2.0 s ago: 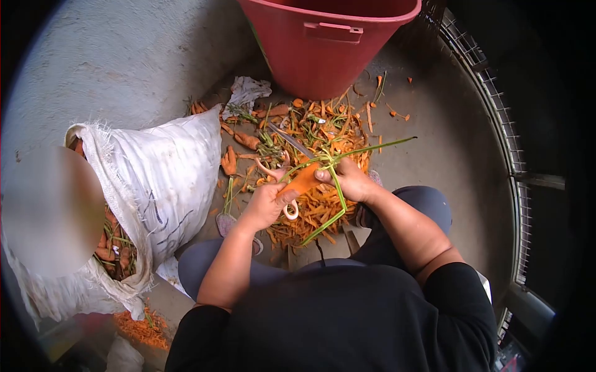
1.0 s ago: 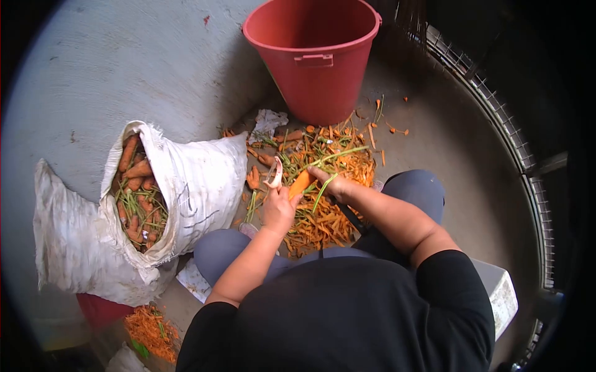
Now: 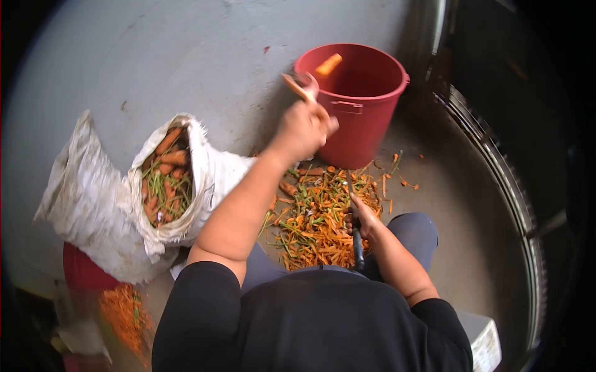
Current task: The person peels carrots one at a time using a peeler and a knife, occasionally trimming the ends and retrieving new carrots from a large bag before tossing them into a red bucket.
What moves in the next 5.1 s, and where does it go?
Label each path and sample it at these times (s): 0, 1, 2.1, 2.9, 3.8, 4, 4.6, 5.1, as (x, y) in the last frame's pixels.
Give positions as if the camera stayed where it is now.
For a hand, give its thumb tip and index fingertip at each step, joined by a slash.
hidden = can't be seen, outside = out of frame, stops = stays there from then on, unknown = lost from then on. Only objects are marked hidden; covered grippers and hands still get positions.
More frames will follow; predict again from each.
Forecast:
large carrot with green stems: hidden (172, 155) (292, 180) (278, 168) (281, 175) (288, 176) (287, 185) (290, 189)
pink Y-shaped peeler: (304, 92) (169, 167) hidden (348, 201) (290, 178) (282, 188) (302, 167) (320, 159)
kitchen knife with dark handle: (353, 206) (388, 207) (363, 195) stops
left hand: (335, 124)/(328, 126) (183, 145)/(175, 167) (292, 206)/(302, 196) (281, 188)/(286, 170) (265, 169)/(285, 171) (274, 175)/(289, 176) (274, 176)/(291, 180) (277, 182)/(290, 185)
right hand: (352, 195)/(347, 212) (385, 229)/(400, 212) (316, 194)/(307, 199) (344, 202)/(344, 199) (302, 155)/(310, 155) (287, 160)/(294, 163) (308, 140)/(314, 146) (321, 137)/(332, 144)

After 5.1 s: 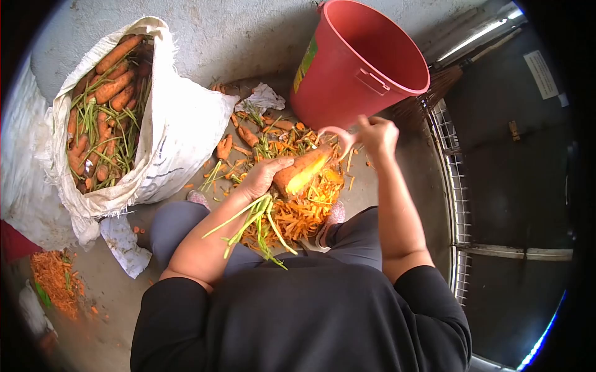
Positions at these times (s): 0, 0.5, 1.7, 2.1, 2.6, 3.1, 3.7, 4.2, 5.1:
large carrot with green stems: (303, 170) (305, 175) (301, 173) (302, 179) (303, 176) (304, 174) (304, 176) (303, 178) (303, 184)
pink Y-shaped peeler: (345, 140) (348, 143) (367, 148) (364, 152) (308, 177) (315, 181) (340, 162) (349, 156) (359, 151)
left hand: (288, 158)/(300, 162) (293, 161)/(304, 161) (290, 162)/(308, 169) (292, 167)/(307, 164) (292, 151)/(310, 166) (294, 159)/(306, 171) (293, 160)/(303, 176) (293, 164)/(304, 172) (294, 169)/(305, 181)
right hand: (359, 116)/(364, 127) (364, 125)/(368, 132) (384, 135)/(383, 145) (383, 138)/(385, 149) (322, 141)/(330, 153) (327, 145)/(333, 157) (356, 136)/(356, 148) (364, 134)/(363, 145) (378, 136)/(380, 145)

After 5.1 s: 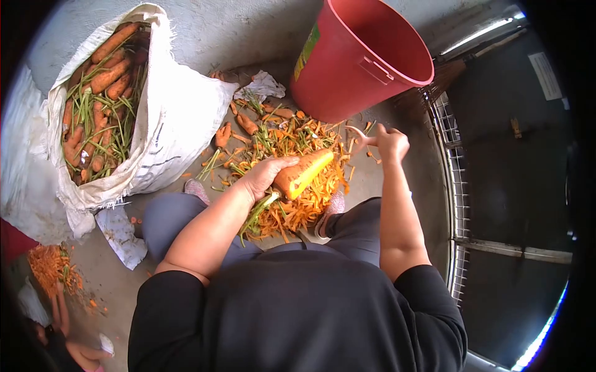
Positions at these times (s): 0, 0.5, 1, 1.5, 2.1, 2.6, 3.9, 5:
large carrot with green stems: (304, 173) (305, 171) (303, 167) (302, 165) (304, 172) (301, 173) (304, 163) (299, 161)
pink Y-shaped peeler: (361, 140) (353, 142) (363, 140) (307, 174) (364, 135) (357, 139) (338, 163) (325, 178)
left hand: (295, 157)/(305, 169) (294, 155)/(306, 167) (292, 153)/(305, 162) (294, 150)/(310, 159) (294, 155)/(306, 169) (295, 157)/(305, 169) (298, 147)/(309, 156) (286, 143)/(302, 155)
right hand: (381, 125)/(383, 135) (372, 121)/(374, 133) (382, 124)/(384, 135) (317, 135)/(330, 146) (384, 120)/(384, 130) (374, 123)/(376, 131) (347, 132)/(348, 145) (341, 141)/(344, 155)

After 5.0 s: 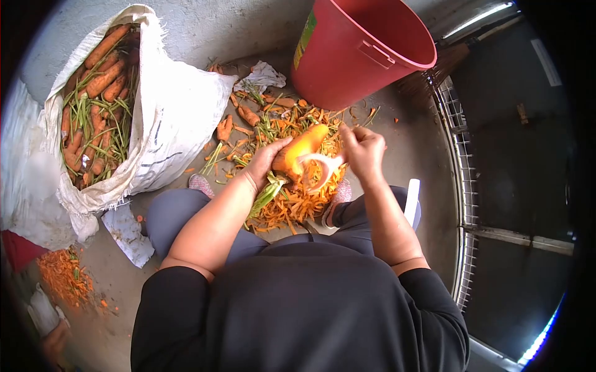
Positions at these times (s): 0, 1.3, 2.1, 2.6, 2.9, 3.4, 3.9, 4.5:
large carrot with green stems: (300, 151) (296, 137) (313, 169) (306, 160) (309, 144) (302, 148) (304, 154) (302, 156)
pink Y-shaped peeler: (327, 167) (347, 152) (358, 125) (370, 128) (354, 137) (329, 158) (342, 131) (332, 147)
left hand: (285, 132)/(303, 144) (290, 132)/(301, 131) (309, 156)/(321, 154) (304, 154)/(315, 150) (307, 166)/(300, 136) (294, 137)/(309, 141) (293, 137)/(310, 148) (290, 137)/(307, 148)
right hand: (342, 128)/(347, 143) (362, 121)/(360, 139) (374, 109)/(379, 117) (384, 113)/(381, 122) (362, 125)/(360, 137) (341, 122)/(346, 136) (359, 101)/(360, 115) (349, 115)/(349, 128)

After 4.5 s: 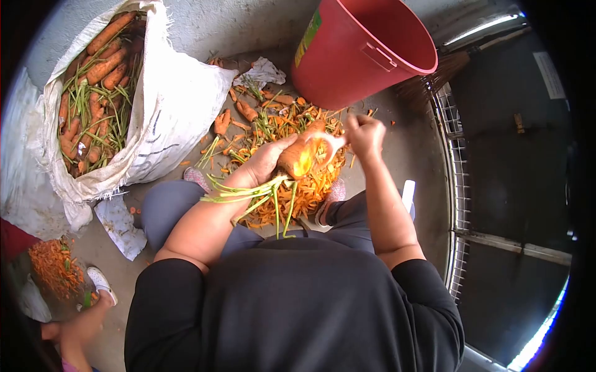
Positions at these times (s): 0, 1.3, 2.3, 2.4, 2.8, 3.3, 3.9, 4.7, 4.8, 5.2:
large carrot with green stems: (302, 152) (311, 158) (305, 161) (306, 160) (303, 157) (308, 160) (308, 157) (310, 158) (311, 156) (335, 176)
pink Y-shaped peeler: (332, 145) (321, 163) (332, 143) (357, 126) (338, 135) (349, 127) (338, 138) (325, 154) (346, 131) (320, 144)
left hand: (292, 133)/(307, 145) (301, 143)/(313, 155) (302, 145)/(313, 154) (299, 145)/(310, 156) (297, 142)/(310, 155) (303, 146)/(313, 156) (306, 145)/(312, 153) (306, 141)/(314, 156) (308, 144)/(315, 161) (335, 190)/(336, 163)
right hand: (350, 114)/(349, 127) (340, 122)/(345, 128) (350, 117)/(351, 124) (375, 110)/(377, 119) (354, 113)/(357, 123) (366, 106)/(367, 115) (363, 120)/(365, 127) (343, 122)/(345, 129) (368, 114)/(368, 125) (345, 166)/(345, 169)

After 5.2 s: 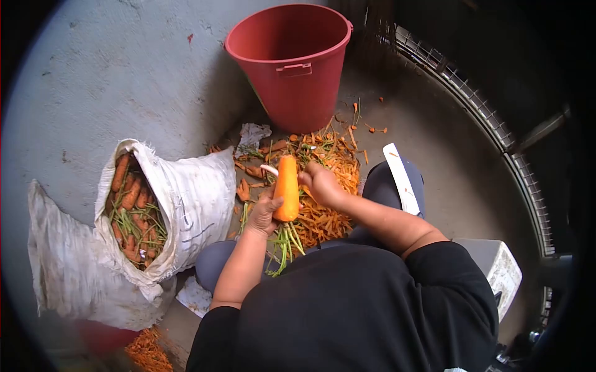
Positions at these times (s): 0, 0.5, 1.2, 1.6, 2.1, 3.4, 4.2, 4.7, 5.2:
large carrot with green stems: (286, 189) (286, 200) (257, 192) (276, 165) (280, 163) (276, 165) (269, 170) stops
pink Y-shaped peeler: (273, 172) (303, 207) (275, 190) (258, 155) (261, 153) (257, 165) hidden hidden hidden
kitchen knife with dark handle: (401, 180) (390, 180) (411, 176) (291, 129) (277, 136) (275, 146) (262, 166) (261, 171) (266, 152)
left hand: (283, 199)/(290, 178) (288, 214)/(295, 197) (247, 190)/(265, 186) (286, 177)/(278, 156) (286, 175)/(280, 157) (276, 173)/(268, 157) (261, 161)/(273, 164) (261, 162)/(274, 165) (262, 158)/(276, 160)
right hand: (302, 175)/(307, 177) (394, 204)/(409, 185) (419, 157)/(401, 169) (294, 157)/(304, 141) (285, 159)/(295, 150) (283, 152)/(294, 163) (279, 172)/(289, 163) (279, 177)/(287, 168) (278, 166)/(290, 156)

